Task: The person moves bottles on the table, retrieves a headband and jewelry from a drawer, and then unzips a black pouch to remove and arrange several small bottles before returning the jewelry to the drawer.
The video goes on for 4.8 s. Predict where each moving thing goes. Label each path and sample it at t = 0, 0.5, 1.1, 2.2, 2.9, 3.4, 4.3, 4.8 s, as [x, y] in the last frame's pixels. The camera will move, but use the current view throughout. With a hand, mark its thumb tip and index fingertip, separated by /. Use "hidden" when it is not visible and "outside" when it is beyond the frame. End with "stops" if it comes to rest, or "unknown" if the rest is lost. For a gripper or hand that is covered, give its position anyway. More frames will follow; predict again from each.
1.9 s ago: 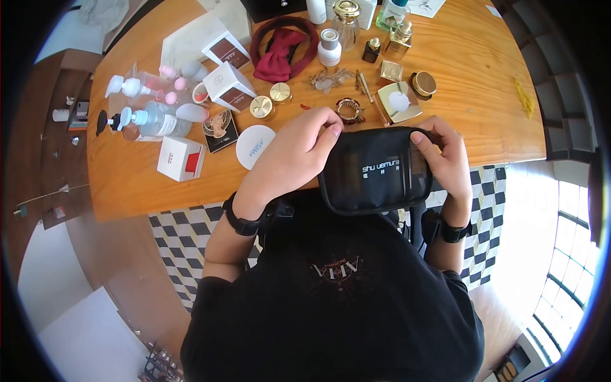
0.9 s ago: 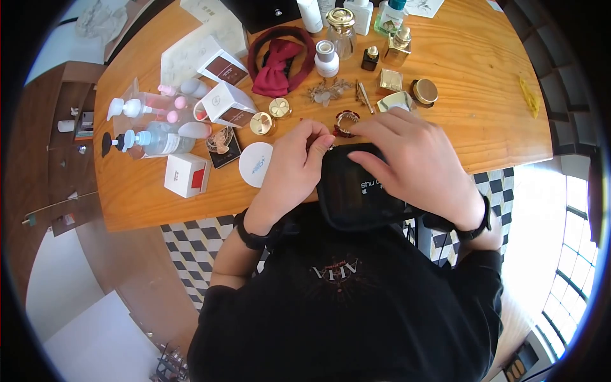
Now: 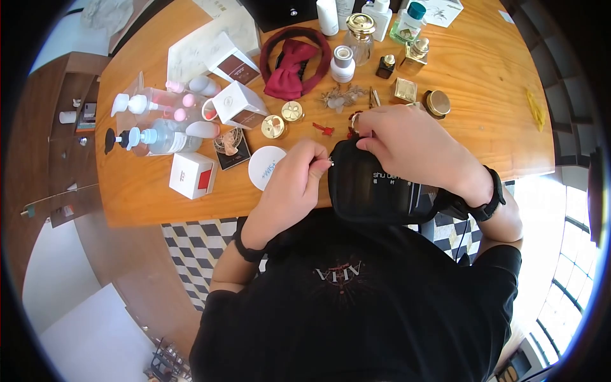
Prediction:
black mesh Shu Uemura pouch: [382, 183] [376, 187] [372, 187] [373, 183] [377, 182] [382, 181] [332, 213] [339, 211]
left hand: [325, 159]/[320, 159] [327, 162]/[320, 158] [321, 153]/[317, 147] [325, 147]/[319, 142] [320, 156]/[321, 150] [332, 159]/[321, 148] [284, 179]/[314, 157] [301, 175]/[331, 161]
right hand: [369, 143]/[372, 136] [344, 152]/[338, 146] [345, 141]/[339, 137] [345, 140]/[339, 134] [342, 137]/[340, 131] [348, 143]/[349, 136] [393, 208]/[393, 152] [409, 205]/[393, 130]

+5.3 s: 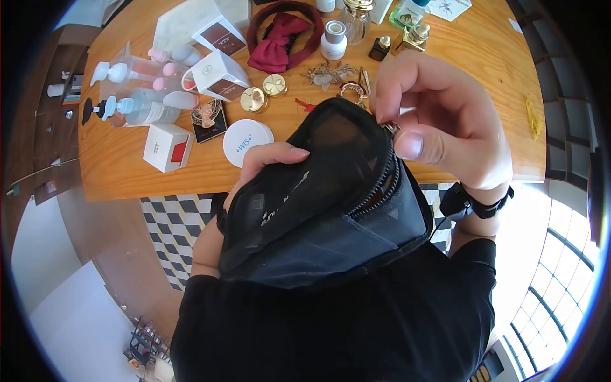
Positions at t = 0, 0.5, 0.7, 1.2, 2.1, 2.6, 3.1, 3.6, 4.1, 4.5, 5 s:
black mesh Shu Uemura pouch: [325, 196] [328, 216] [322, 214] [346, 188] [326, 174] [331, 167] [332, 165] [338, 160] [339, 161] [338, 165] [330, 155]
left hand: [304, 162]/[337, 153] [297, 184]/[313, 136] [330, 274]/[301, 210] [311, 197]/[308, 196] [326, 188]/[317, 183] [327, 180]/[322, 174] [322, 178]/[316, 173] [345, 184]/[343, 180] [347, 185]/[347, 183] [341, 195]/[335, 191] [351, 193]/[347, 186]
right hand: [394, 148]/[380, 114] [438, 219]/[464, 175] [377, 231]/[407, 225] [378, 201]/[380, 196] [376, 177]/[376, 170] [381, 166]/[374, 167] [386, 166]/[377, 152] [398, 173]/[398, 165] [396, 170]/[401, 174] [405, 186]/[406, 183] [371, 146]/[378, 143]

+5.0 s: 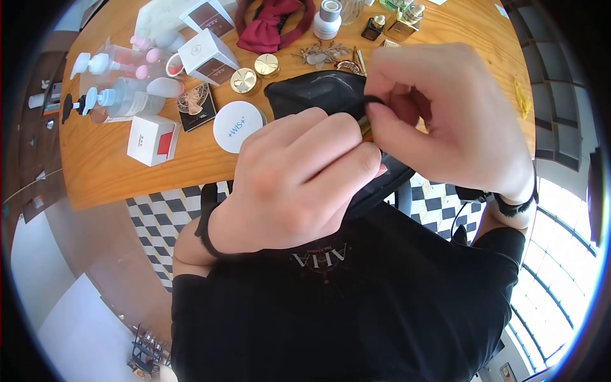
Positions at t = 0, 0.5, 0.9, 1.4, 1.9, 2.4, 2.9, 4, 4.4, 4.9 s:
black mesh Shu Uemura pouch: [344, 124] [346, 122] [347, 126] [336, 128] [355, 184] [368, 133] [353, 134] [360, 131] [365, 131] [383, 138]
small yellow bottle with black cap: hidden hidden [373, 133] [343, 146] [355, 142] [366, 138] hidden [346, 132] [342, 137] [358, 136]
small dark red bottle with black cap: hidden hidden [375, 157] [344, 165] hidden hidden hidden [322, 128] [322, 129] [344, 120]
small brown bottle with grey label: hidden hidden hidden hidden hidden hidden hidden [388, 145] [384, 147] [397, 160]
left hand: [366, 166]/[364, 156] [360, 162]/[357, 151] [360, 197]/[349, 187] [337, 202]/[330, 183] [309, 184]/[296, 172] [363, 212]/[369, 184] [318, 167]/[321, 155] [370, 196]/[373, 180] [374, 196]/[370, 188] [370, 199]/[371, 190]
right hand: [388, 114]/[397, 109] [395, 127]/[408, 121] [399, 73]/[413, 76] [372, 148]/[401, 144] [400, 211]/[441, 206] [412, 113]/[396, 147] [366, 180]/[398, 156] [412, 128]/[427, 141] [427, 132]/[438, 137] [458, 105]/[485, 83]

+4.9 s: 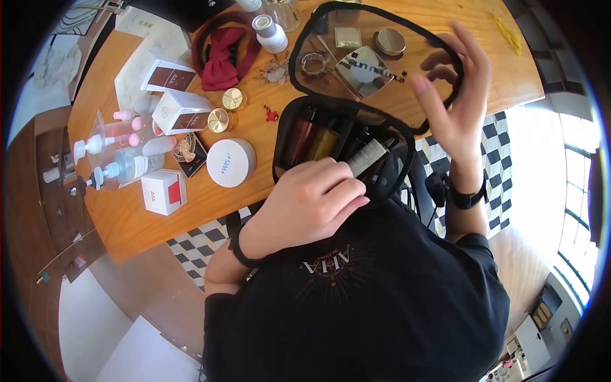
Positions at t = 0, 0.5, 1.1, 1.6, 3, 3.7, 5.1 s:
black mesh Shu Uemura pouch: [346, 138] [346, 149] [327, 171] [320, 175] [318, 162] [303, 157] [316, 162]
small yellow bottle with black cap: [324, 144] [325, 151] [320, 165] [316, 177] [298, 121] [279, 89] [279, 89]
small dark red bottle with black cap: [300, 136] [301, 132] [296, 161] [292, 186] hidden hidden [314, 73]
small brown bottle with grey label: [368, 157] [367, 169] [352, 174] [339, 179] [325, 169] hidden [332, 171]
left hand: [358, 200]/[354, 193] [305, 147]/[311, 133] [291, 187]/[274, 142] [278, 153]/[276, 139] [271, 149]/[274, 137] stops
right hand: [418, 71]/[441, 32] [394, 151]/[397, 120] [396, 165]/[395, 157] [359, 108]/[354, 93] [291, 121]/[261, 108] [293, 197]/[270, 193] [313, 80]/[296, 54]

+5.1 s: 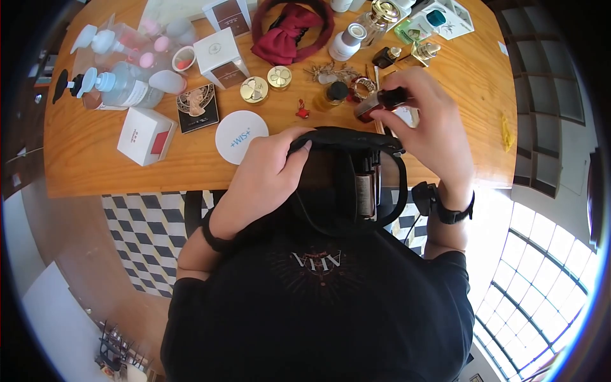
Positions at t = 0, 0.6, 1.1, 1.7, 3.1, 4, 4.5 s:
small dark red bottle with black cap: [380, 103] [358, 116] stops
small brown bottle with grey label: [364, 191] [366, 191] [376, 203] [438, 77] stops
small black bottle with grey label: hidden hidden hidden [367, 182] [450, 167] [430, 132] [430, 132]
small amber bottle with black cap: hidden hidden hidden hidden [372, 183] [414, 192] [441, 198]
right hand: [384, 110]/[391, 85] [380, 193]/[373, 168] [384, 219]/[376, 186] [439, 79]/[447, 64] [456, 185]/[469, 160] [379, 182]/[380, 166] [439, 206]/[455, 169]

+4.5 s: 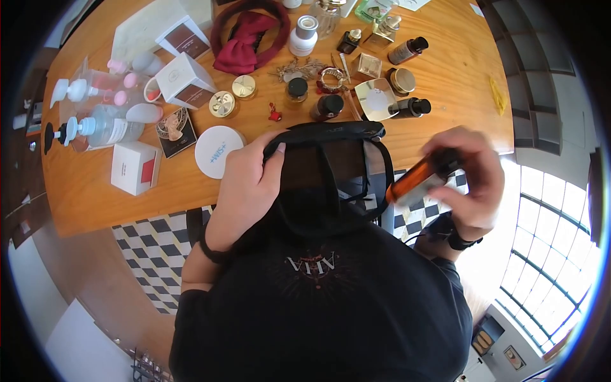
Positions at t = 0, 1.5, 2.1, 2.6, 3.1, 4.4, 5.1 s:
black mesh Shu Uemura pouch: [329, 177] [297, 264] [274, 243] [270, 239] [312, 290] [335, 199] [312, 243]
small amber bottle with black cap: [422, 178] [437, 161] [437, 161] [437, 161] hidden hidden hidden
left hand: [280, 148]/[283, 136] [232, 230]/[240, 196] [232, 221]/[243, 205] [219, 207]/[230, 191] [295, 271]/[292, 206] [225, 194]/[183, 160] [197, 160]/[184, 189]
right hand: [424, 186]/[433, 142] [374, 210]/[352, 194] [346, 217]/[344, 211] [345, 203]/[346, 196] [357, 205]/[365, 202] [469, 141]/[464, 136] [444, 175]/[451, 182]

